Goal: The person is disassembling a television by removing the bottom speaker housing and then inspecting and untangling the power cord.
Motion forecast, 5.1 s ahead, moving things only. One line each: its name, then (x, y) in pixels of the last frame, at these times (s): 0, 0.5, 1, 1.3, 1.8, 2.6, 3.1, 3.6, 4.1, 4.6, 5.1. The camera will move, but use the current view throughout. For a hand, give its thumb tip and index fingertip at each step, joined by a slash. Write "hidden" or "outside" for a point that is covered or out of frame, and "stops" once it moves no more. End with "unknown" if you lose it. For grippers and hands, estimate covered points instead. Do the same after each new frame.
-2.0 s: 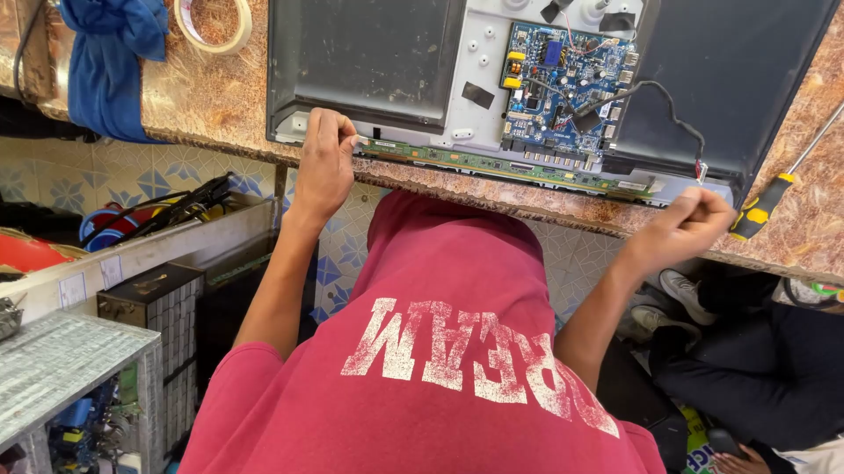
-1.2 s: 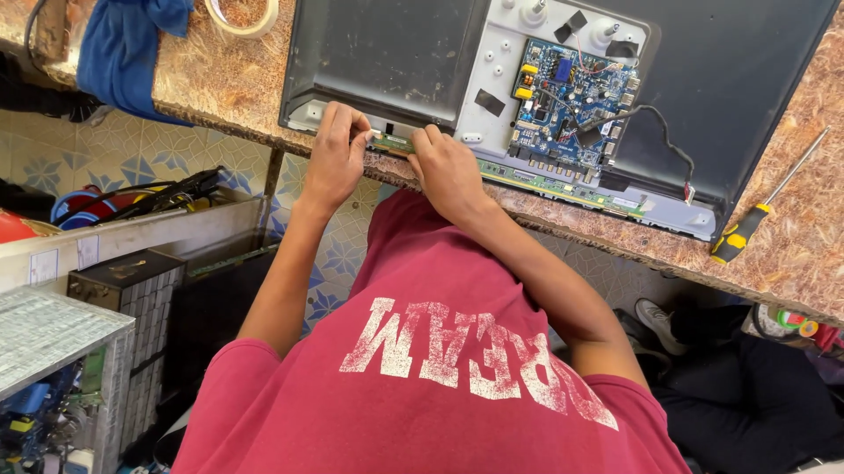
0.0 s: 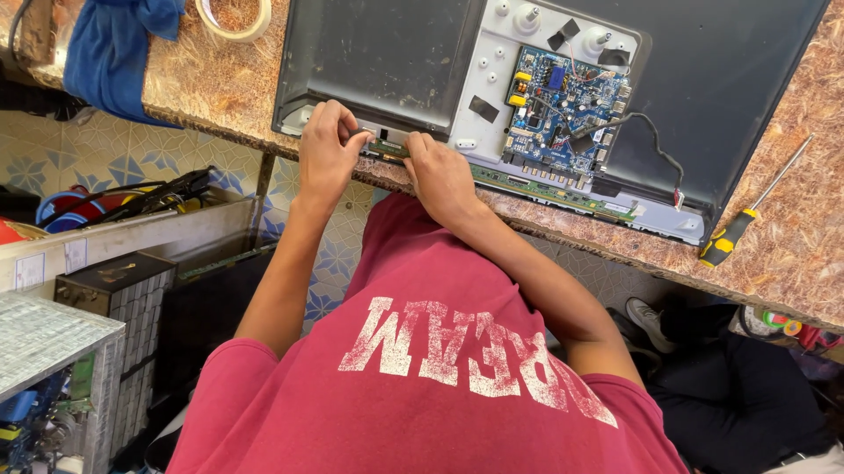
black cable with white connector: (654, 132) (654, 132) (654, 132) (654, 132) (654, 132) (654, 132) (654, 132) (654, 132) (654, 132) (663, 126) (670, 115)
left hand: (372, 138)/(350, 131) (372, 133)/(353, 131) (367, 134)/(354, 129) (375, 135)/(354, 130) (377, 129)/(358, 133) (374, 129)/(364, 139) (375, 130)/(363, 139) (376, 130)/(366, 141) (374, 130)/(363, 142) (368, 130)/(361, 141) (354, 132)/(352, 146)
right hand: (408, 163)/(412, 152) (408, 162)/(412, 152) (408, 160)/(413, 151) (408, 161)/(412, 152) (409, 158)/(413, 150) (605, 214)/(600, 217) (648, 215)/(650, 216) (653, 212)/(653, 214) (655, 217)/(659, 218) (682, 179)/(684, 172) (692, 155)/(694, 136)

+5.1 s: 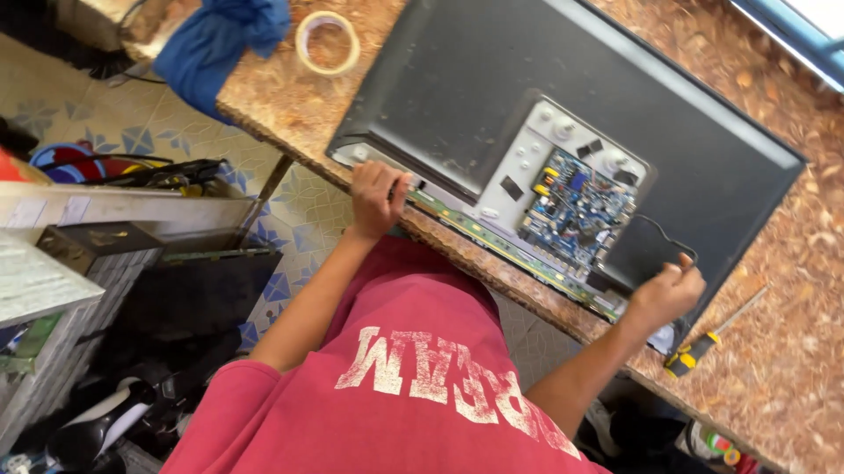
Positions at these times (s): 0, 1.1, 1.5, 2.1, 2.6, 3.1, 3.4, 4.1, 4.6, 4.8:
long green circuit board strip: (508, 250) outside stops
left hand: (406, 175)/(398, 185) (395, 202)/(403, 199) (409, 310)/(414, 312) (370, 302)/(372, 296) (363, 326)/(358, 316) (339, 306)/(335, 294) (328, 297)/(325, 287) (332, 311)/(331, 303) (335, 304)/(335, 300) (335, 304)/(335, 299)
right hand: (676, 271)/(680, 256) (425, 339)/(426, 326) (287, 400)/(292, 402) (270, 389)/(268, 381) outside outside outside outside outside outside

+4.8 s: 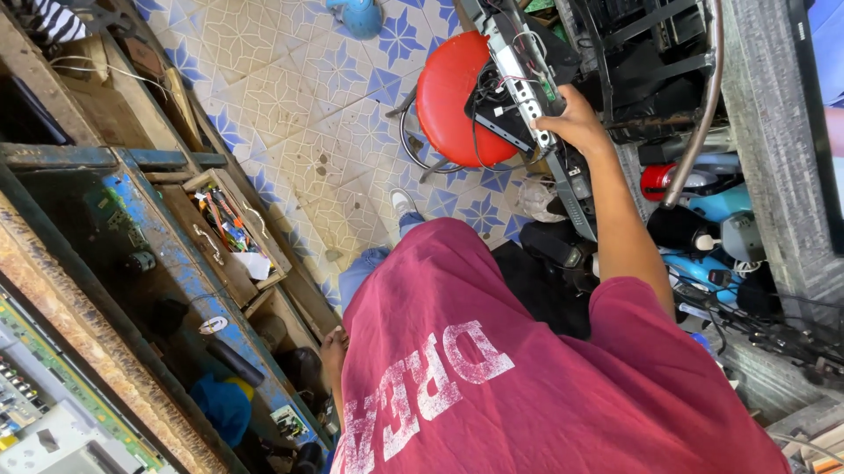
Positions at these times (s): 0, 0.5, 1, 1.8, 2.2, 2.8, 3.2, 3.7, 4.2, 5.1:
long dark gray speaker housing: (525, 79) (519, 89) (539, 80) (564, 57) (508, 61) (43, 473) outside outside outside outside
left hand: (339, 327)/(341, 325) (340, 324)/(343, 324) (340, 325)/(343, 328) (340, 326)/(342, 324) (340, 324)/(341, 324) (274, 333)/(259, 301) outside/(122, 433) outside outside (55, 466)/(52, 460)
right hand: (535, 123)/(545, 102) (520, 132)/(545, 104) (537, 99)/(560, 88) (566, 82)/(574, 65) (538, 86)/(546, 69) (299, 229)/(275, 238) (196, 389)/(182, 405) (189, 452)/outside outside outside

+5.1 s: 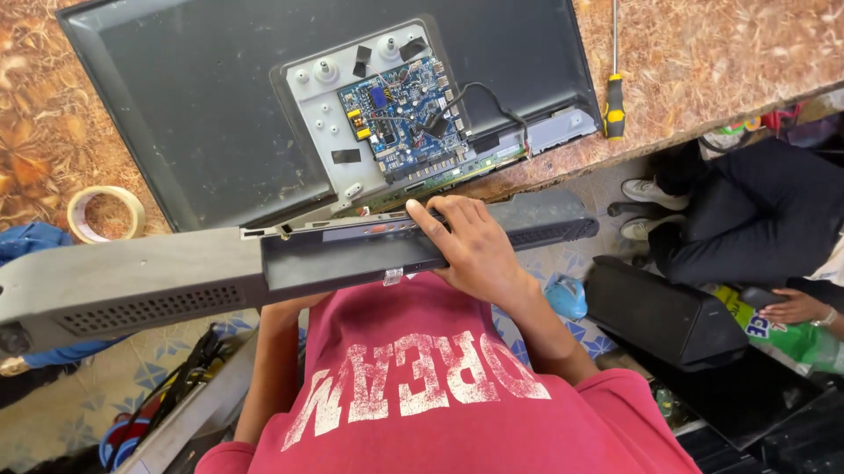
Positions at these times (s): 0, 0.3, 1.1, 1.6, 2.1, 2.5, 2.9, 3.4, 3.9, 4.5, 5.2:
long dark gray speaker housing: (356, 253) (346, 242) (278, 171) (166, 131) (167, 119) (187, 82) (184, 69) (184, 63) (201, 70) (210, 73) (228, 78)
left hand: (370, 248)/(374, 241) (338, 245)/(344, 246) (243, 193)/(279, 177) (145, 163)/(183, 139) (158, 126)/(183, 99) (166, 101)/(185, 78) (162, 90)/(184, 77) (158, 81)/(178, 78) (164, 115)/(200, 105) (214, 136)/(223, 125) (200, 159)/(204, 165)
right hand: (420, 250)/(404, 203) (408, 230)/(391, 188) (357, 118)/(301, 119) (456, 186)/(450, 175) (451, 215)/(465, 236) (447, 214)/(463, 234) stops

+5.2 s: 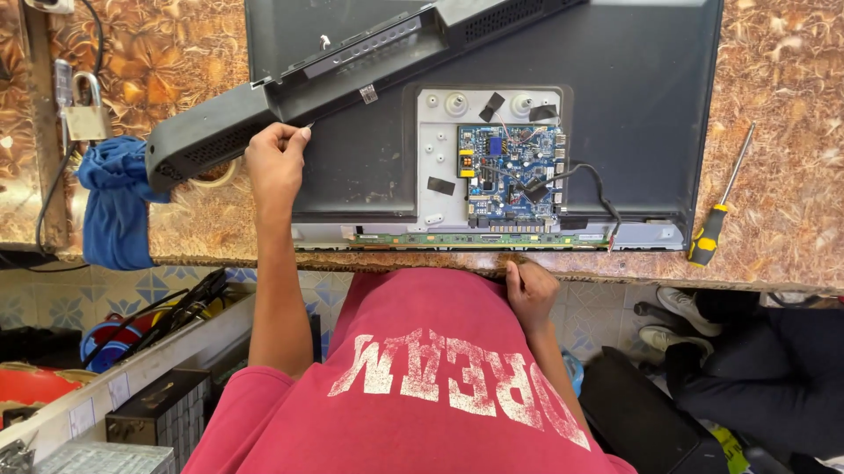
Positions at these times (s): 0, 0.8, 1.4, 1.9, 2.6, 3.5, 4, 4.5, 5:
long dark gray speaker housing: (363, 68) (360, 67) (365, 63) (360, 57) (479, 156) (488, 169) (455, 122) (395, 70) (416, 71)
left hand: (307, 131)/(307, 137) (270, 151)/(237, 150) (332, 119)/(306, 46) (326, 125)/(291, 39) (404, 214)/(401, 148) (422, 248)/(424, 163) (394, 206)/(396, 114) (359, 133)/(353, 56) (374, 129)/(381, 52)
right hand: (510, 262)/(514, 285) (510, 259)/(519, 283) (511, 262)/(519, 285) (475, 268)/(467, 274) (412, 168)/(389, 158) (435, 166)/(419, 166) (458, 181)/(440, 183) (511, 261)/(492, 257) (516, 279)/(502, 282)

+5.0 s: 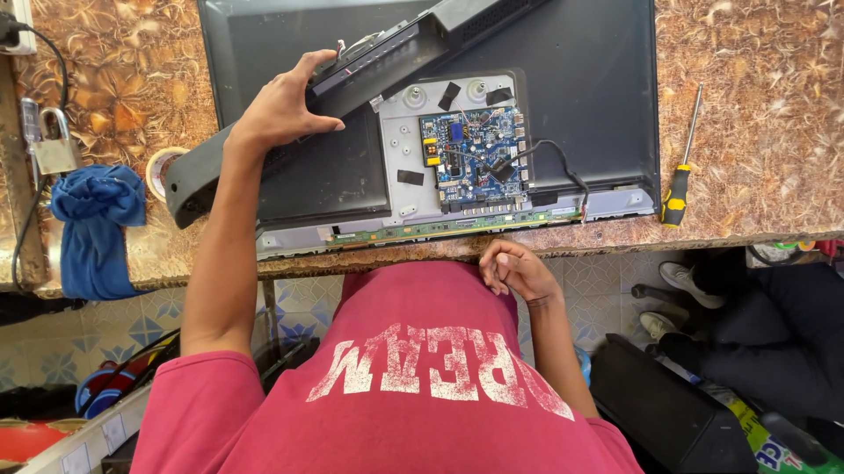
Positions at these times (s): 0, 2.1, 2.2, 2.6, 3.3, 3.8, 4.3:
long dark gray speaker housing: (369, 68) (353, 96) (354, 94) (357, 85) stops
left hand: (336, 128)/(333, 54) (334, 93)/(309, 90) unknown

